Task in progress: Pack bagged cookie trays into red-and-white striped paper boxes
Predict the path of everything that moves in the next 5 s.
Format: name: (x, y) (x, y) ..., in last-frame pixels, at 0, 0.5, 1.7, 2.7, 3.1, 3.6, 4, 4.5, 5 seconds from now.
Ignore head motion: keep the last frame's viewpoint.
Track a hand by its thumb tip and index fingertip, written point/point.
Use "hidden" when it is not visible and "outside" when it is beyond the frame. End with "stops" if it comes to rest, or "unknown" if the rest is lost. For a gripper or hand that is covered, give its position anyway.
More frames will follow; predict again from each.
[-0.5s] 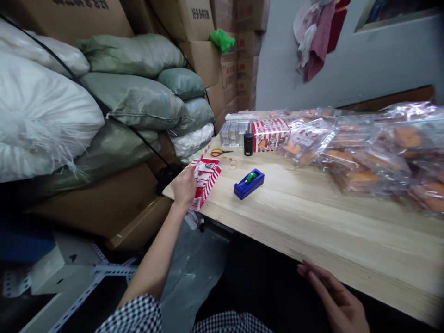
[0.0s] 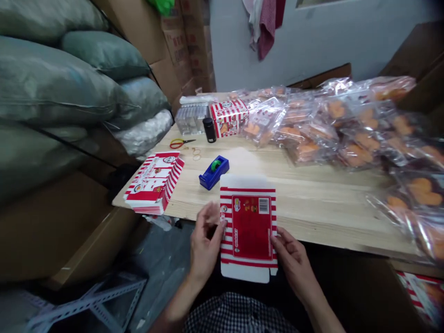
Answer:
red-and-white striped paper box: (248, 228) (247, 252) (264, 231) (265, 259) (259, 261) (256, 265) (257, 271) stops
left hand: (224, 222)/(218, 207) (244, 240)/(245, 237) (266, 260)/(243, 223) (256, 265)/(258, 243) (244, 241)/(239, 220) (238, 232)/(242, 231) (239, 232)/(247, 235) (241, 233)/(240, 228) (243, 226)/(236, 212)
right hand: (273, 234)/(266, 224) (270, 253)/(261, 241) unknown

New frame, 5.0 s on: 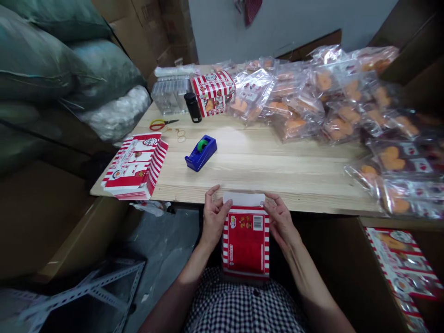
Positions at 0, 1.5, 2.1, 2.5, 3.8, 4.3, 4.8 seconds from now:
red-and-white striped paper box: (246, 239) (251, 240) (251, 243) (252, 245) (253, 236) (252, 230) (244, 222)
left hand: (231, 202)/(224, 190) (243, 208)/(248, 202) (245, 211)/(251, 207) (242, 233)/(254, 214) (195, 152)/(193, 157) (187, 166)/(188, 168) (234, 227)/(211, 188)
right hand: (264, 203)/(266, 196) (264, 210)/(256, 204) (264, 211)/(255, 208) (270, 226)/(260, 214) (275, 217)/(270, 208) (280, 213)/(277, 201) (260, 238)/(252, 227)

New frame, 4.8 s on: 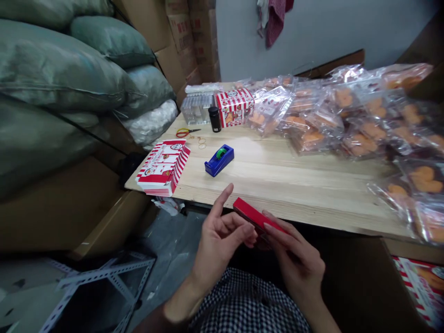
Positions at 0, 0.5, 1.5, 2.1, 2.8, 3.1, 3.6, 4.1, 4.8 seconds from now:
red-and-white striped paper box: (258, 222) (254, 222) (263, 213) (257, 183) (259, 176) (265, 171) (265, 172) (267, 173) (262, 175)
bagged cookie tray: outside outside outside outside outside outside (437, 215) (426, 212) (356, 193)
left hand: (249, 222)/(230, 188) (248, 220)/(232, 198) (251, 209)/(256, 213) (272, 203)/(268, 177) (268, 194)/(271, 172) (261, 186)/(263, 164) (263, 185)/(268, 169) (260, 185)/(264, 173) (303, 208)/(308, 194)
right hand: (272, 239)/(265, 226) (269, 242)/(259, 229) (296, 194)/(294, 190) (284, 176)/(285, 176) (366, 178)/(374, 171) (395, 214)/(433, 204) outside outside (391, 186)/(404, 196)

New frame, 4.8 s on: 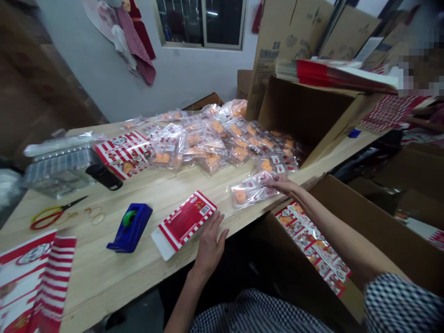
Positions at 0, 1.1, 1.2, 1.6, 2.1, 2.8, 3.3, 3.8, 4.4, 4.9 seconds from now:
red-and-white striped paper box: (185, 224) (184, 226) (186, 227) (193, 237) (195, 237) (199, 233) (199, 232) (187, 239) (151, 242) (175, 227)
bagged cookie tray: (253, 190) (123, 298) (136, 293) (154, 298) (150, 297) (159, 273) (153, 267) (146, 260) (143, 221) (182, 213)
left hand: (227, 230)/(226, 215) (97, 326)/(88, 321) (108, 320)/(105, 310) (131, 322)/(138, 303) (125, 321)/(131, 316) (144, 287)/(145, 284) unknown
right hand: (260, 182)/(267, 183) (194, 244)/(165, 219) (193, 247)/(166, 220) (203, 257)/(172, 230) (205, 257)/(173, 231) (206, 253)/(175, 230) (206, 254)/(177, 226) (192, 261)/(165, 228) (158, 261)/(166, 211) (175, 238)/(198, 192)

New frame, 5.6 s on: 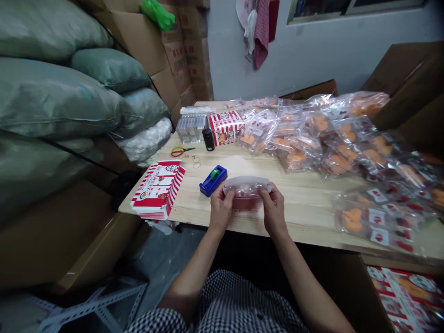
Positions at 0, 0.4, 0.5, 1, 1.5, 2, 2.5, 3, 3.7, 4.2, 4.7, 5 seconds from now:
red-and-white striped paper box: (246, 195) (248, 203) (252, 212) (249, 261) (248, 261) (246, 262) (246, 259) (246, 263) stops
bagged cookie tray: (246, 191) (247, 194) (252, 201) hidden hidden hidden hidden hidden hidden hidden hidden hidden
left hand: (235, 188)/(238, 183) (236, 194)/(238, 188) (238, 203)/(240, 198) (240, 235)/(243, 231) (235, 231)/(240, 231) (236, 238)/(236, 236) (237, 237)/(240, 235) (234, 239)/(242, 237) (236, 242)/(244, 237) (241, 240)/(246, 233) (241, 239)/(248, 236) (241, 242)/(249, 238)
right hand: (261, 188)/(261, 193) (263, 187)/(261, 187) (273, 195)/(261, 194) (264, 239)/(259, 235) (259, 240)/(259, 235) (259, 237)/(257, 233) (261, 238)/(258, 234) (265, 243)/(260, 240) (262, 247)/(257, 243) (256, 240)/(250, 235) (256, 241)/(252, 237) (260, 246)/(252, 241)

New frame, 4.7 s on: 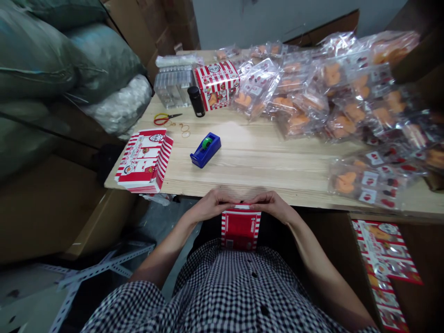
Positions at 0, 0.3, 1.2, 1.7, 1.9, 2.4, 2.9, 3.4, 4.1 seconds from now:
left hand: (236, 207)/(243, 204) (236, 210)/(244, 206) (234, 227)/(244, 208) (243, 218)/(250, 208) (245, 217)/(250, 208) (251, 209)/(258, 208) (251, 214)/(262, 212) (232, 211)/(238, 204) (227, 209)/(230, 201)
right hand: (251, 208)/(247, 204) (255, 212)/(247, 207) (258, 217)/(249, 208) (261, 214)/(254, 209) (260, 211)/(254, 209) (257, 216)/(255, 206) (259, 214)/(255, 209) (247, 212)/(240, 205) (244, 211)/(242, 211)

